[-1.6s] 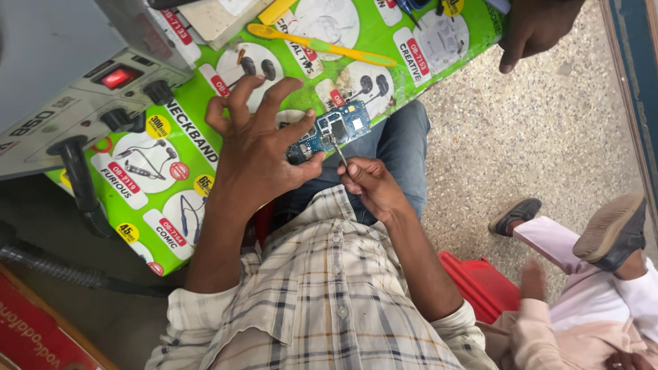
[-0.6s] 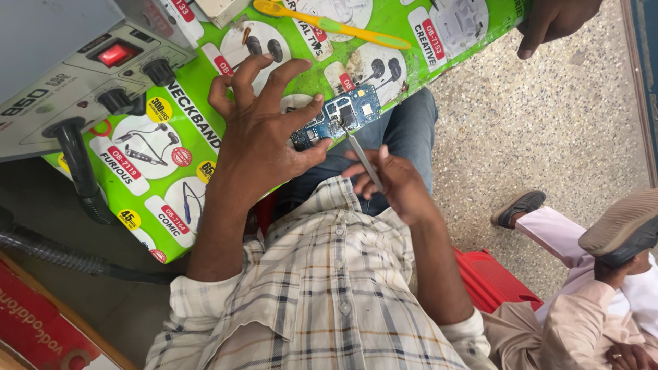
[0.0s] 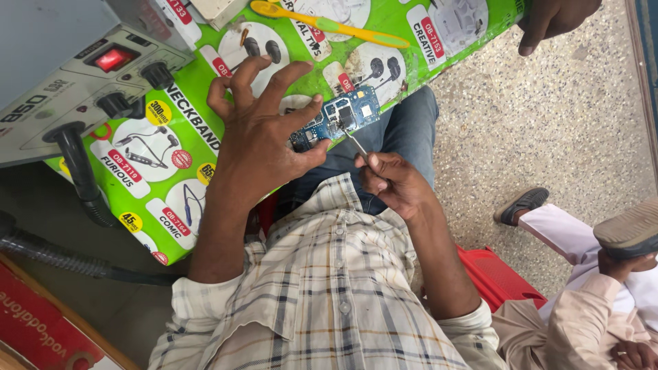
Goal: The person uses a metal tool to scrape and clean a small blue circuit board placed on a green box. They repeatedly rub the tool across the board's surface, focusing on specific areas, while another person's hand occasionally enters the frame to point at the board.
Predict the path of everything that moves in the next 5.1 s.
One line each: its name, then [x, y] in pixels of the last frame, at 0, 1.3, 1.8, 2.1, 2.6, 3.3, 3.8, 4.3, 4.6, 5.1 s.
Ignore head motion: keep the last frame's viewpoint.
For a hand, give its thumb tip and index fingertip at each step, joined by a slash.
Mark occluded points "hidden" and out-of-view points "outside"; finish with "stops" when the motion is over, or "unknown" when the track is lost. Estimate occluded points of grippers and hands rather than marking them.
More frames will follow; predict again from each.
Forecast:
metal tweezers: [357, 145] [352, 149] [356, 147] [358, 161] [350, 150] [355, 148] [353, 161] [350, 148] [352, 134] [352, 133]
right hand: [373, 156]/[359, 167] [358, 164]/[353, 182] [360, 156]/[362, 151] [369, 152]/[342, 167] [363, 167]/[358, 177] [369, 163]/[365, 146] [363, 166]/[343, 176] [364, 167]/[351, 175] [367, 155]/[355, 164] [363, 152]/[363, 146]

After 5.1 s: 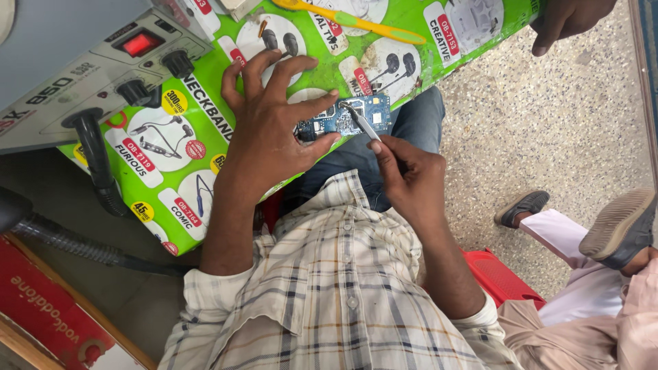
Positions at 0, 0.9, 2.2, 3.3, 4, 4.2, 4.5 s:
metal tweezers: [365, 126] [370, 131] [368, 136] [369, 156] [372, 160] [375, 148] [373, 151]
right hand: [376, 146]/[375, 141] [392, 152]/[387, 136] [384, 157]/[382, 142] [366, 173]/[367, 176] [366, 173]/[366, 173] [381, 160]/[383, 162] [386, 167]/[373, 182]

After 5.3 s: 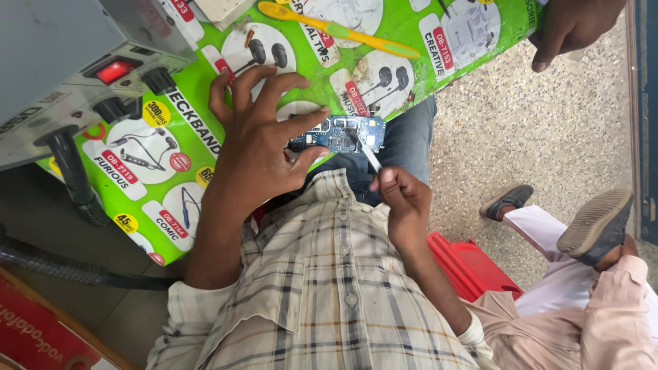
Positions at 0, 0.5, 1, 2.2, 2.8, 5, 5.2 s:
small blue circuit board: [339, 135] [342, 134] [343, 132] [332, 133] [332, 133] [329, 130] [318, 149]
metal tweezers: [370, 157] [378, 158] [377, 151] [376, 128] [377, 134] [398, 26] [398, 26]
blue-handled cutting pliers: hidden hidden hidden hidden hidden outside [398, 130]
left hand: [324, 160]/[325, 121] [327, 158]/[326, 120] [327, 158]/[325, 118] [323, 160]/[321, 120] [322, 160]/[320, 122] [317, 137]/[290, 68] [311, 155]/[327, 120]
right hand: [387, 169]/[376, 186] [379, 167]/[391, 170] [395, 161]/[382, 183] [386, 145]/[387, 156] [386, 157]/[377, 175] outside [453, 194]/[440, 167]

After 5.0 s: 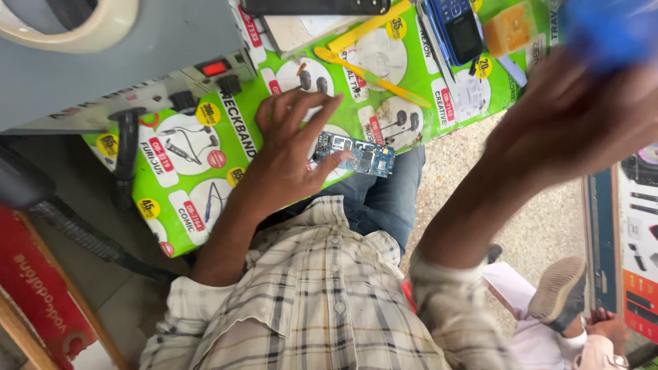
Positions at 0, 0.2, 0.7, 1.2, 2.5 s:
small blue circuit board: [354, 154] [344, 166] stops
blue-handled cutting pliers: [612, 31] [405, 164] [378, 198] [380, 213] [396, 184]
left hand: [346, 156]/[337, 103] [343, 165]/[358, 142] [379, 230]/[386, 174] [384, 241]/[391, 199] [354, 220]/[347, 201]
right hand: [646, 71]/[601, 66] [445, 217]/[435, 199] [377, 250]/[388, 237] [361, 271]/[384, 257] [382, 197]/[397, 186]

